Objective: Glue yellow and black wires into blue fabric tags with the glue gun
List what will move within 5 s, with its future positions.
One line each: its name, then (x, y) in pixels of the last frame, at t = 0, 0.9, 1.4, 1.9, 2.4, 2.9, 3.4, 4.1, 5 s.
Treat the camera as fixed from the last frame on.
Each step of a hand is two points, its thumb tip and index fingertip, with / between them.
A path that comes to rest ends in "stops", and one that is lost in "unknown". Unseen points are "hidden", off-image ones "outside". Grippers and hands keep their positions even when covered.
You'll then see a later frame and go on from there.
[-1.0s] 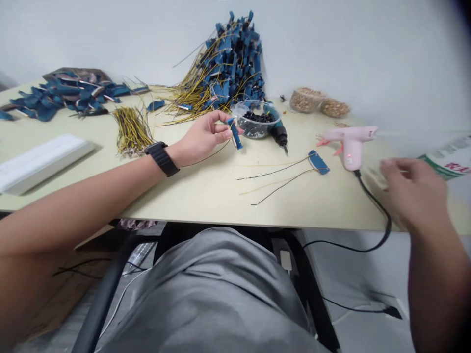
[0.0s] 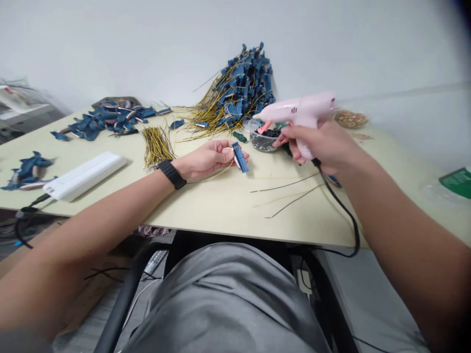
pink hot glue gun: (303, 113) (283, 140) stops
left hand: (244, 153)/(236, 154) (242, 158)/(236, 158) (244, 158)/(235, 159) (240, 159)/(234, 158) (239, 164)/(237, 160) (242, 161)/(235, 160) (242, 161)/(237, 160) (240, 164)/(238, 160) (239, 164)/(234, 161)
right hand: (280, 133)/(276, 130) (265, 157)/(262, 154) (262, 159)/(263, 156) (260, 161)/(265, 158) (263, 159)/(263, 156) (260, 160)/(264, 155) (259, 160)/(267, 156) (258, 162)/(275, 165) (261, 163)/(276, 165)

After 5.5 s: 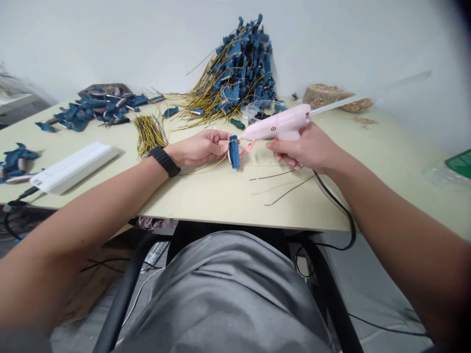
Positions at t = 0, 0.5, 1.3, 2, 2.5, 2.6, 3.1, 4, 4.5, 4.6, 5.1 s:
pink hot glue gun: (284, 125) (284, 124) (283, 125) (285, 124) (292, 121) (291, 123) (282, 130) (276, 136) (278, 134) (278, 134) (283, 126)
blue fabric tag with wires: (234, 152) (234, 153) (234, 154) (234, 153) (234, 153) (234, 152) (233, 143) (233, 141) stops
left hand: (238, 153)/(233, 148) (239, 154)/(235, 149) (237, 156)/(237, 150) (234, 154)/(233, 149) (236, 155)/(233, 149) (236, 154)/(232, 148) (236, 146)/(229, 140) (233, 143)/(229, 137) (231, 143)/(224, 139) (230, 141)/(225, 138) (230, 141)/(221, 137)
right hand: (256, 149)/(276, 147) (261, 149)/(275, 150) (261, 148)/(266, 145) (259, 149)/(266, 141) (262, 149)/(274, 142) (260, 152)/(275, 144) (260, 157)/(269, 152) (258, 161)/(266, 156) (260, 159)/(266, 156) (260, 158)/(262, 153) (262, 153)/(274, 149)

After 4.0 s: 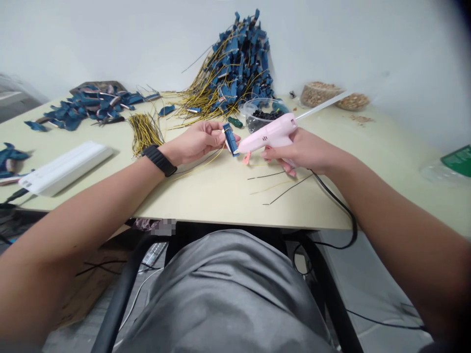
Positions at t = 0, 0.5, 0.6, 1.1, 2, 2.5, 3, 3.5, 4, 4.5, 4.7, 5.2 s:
pink hot glue gun: (274, 134) (277, 132) (276, 132) (282, 124) (367, 129) stops
blue fabric tag with wires: (230, 139) (229, 141) (229, 141) (228, 139) (230, 144) (231, 150) stops
left hand: (231, 141)/(226, 136) (229, 141)/(222, 138) (228, 140)/(223, 137) (228, 140)/(219, 136) (232, 142)/(223, 140) (232, 151)/(227, 142) (232, 154)/(233, 139) (241, 151)/(235, 138) (238, 149)/(234, 143) (231, 152)/(232, 143) stops
right hand: (256, 159)/(264, 155) (258, 158)/(264, 155) (258, 156)/(260, 152) (260, 151)/(273, 148) (344, 139)/(350, 142) (335, 175)/(349, 170) (233, 175)/(222, 132) (231, 174)/(222, 132) (236, 171)/(224, 132) (232, 176)/(223, 132) stops

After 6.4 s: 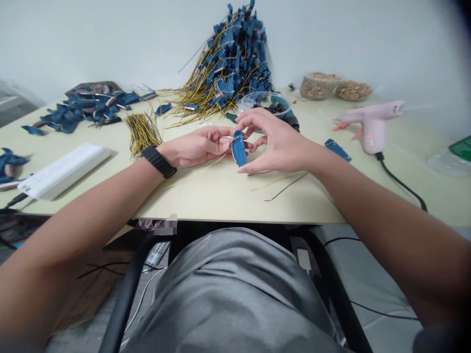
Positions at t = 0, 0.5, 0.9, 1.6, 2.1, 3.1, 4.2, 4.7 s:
blue fabric tag with wires: (239, 149) (260, 143) (263, 145) (263, 144) (263, 149) stops
yellow and black wire pair: hidden hidden hidden hidden hidden hidden (133, 130) (167, 148)
left hand: (242, 150)/(237, 142) (235, 119)/(225, 126) (236, 120)/(225, 131) (235, 125)/(225, 131) (218, 94)/(196, 119) (139, 140)/(147, 143) (167, 124)/(158, 129) unknown
right hand: (235, 179)/(230, 135) (252, 166)/(251, 133) (256, 164)/(253, 137) (254, 163)/(253, 137) (255, 139)/(262, 130) (271, 129)/(268, 130) stops

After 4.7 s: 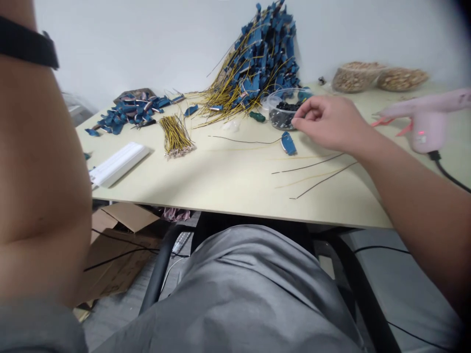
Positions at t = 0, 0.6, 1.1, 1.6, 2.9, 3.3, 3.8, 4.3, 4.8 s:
yellow and black wire pair: (196, 146) (229, 165) (238, 156) (238, 153) (265, 135) (265, 134) (264, 137) (256, 147) (249, 155)
right hand: (298, 127)/(296, 125) (262, 147)/(279, 148) (262, 154)/(279, 153) (264, 150)/(279, 153) (314, 117)/(321, 120) (317, 117)/(324, 120) (318, 121)/(323, 123) (307, 132)/(313, 135) (298, 139)/(304, 141)

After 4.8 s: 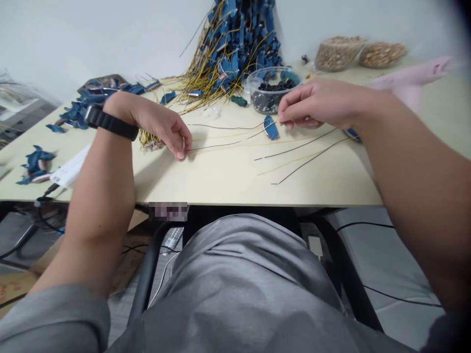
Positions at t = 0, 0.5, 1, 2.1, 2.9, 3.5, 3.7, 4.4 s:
yellow and black wire pair: (231, 143) (224, 145) (221, 142) (260, 131) (262, 130) hidden hidden hidden
left hand: (186, 162)/(184, 156) (213, 137)/(199, 135) (261, 131)/(249, 138) (276, 147)/(272, 119) (272, 139)/(262, 134) (270, 132)/(262, 135) stops
right hand: (281, 122)/(286, 124) (269, 131)/(280, 127) (263, 131)/(274, 129) (276, 129)/(283, 127) (273, 134)/(278, 133) (274, 136)/(280, 134) (272, 136)/(279, 134) (277, 134)/(276, 135)

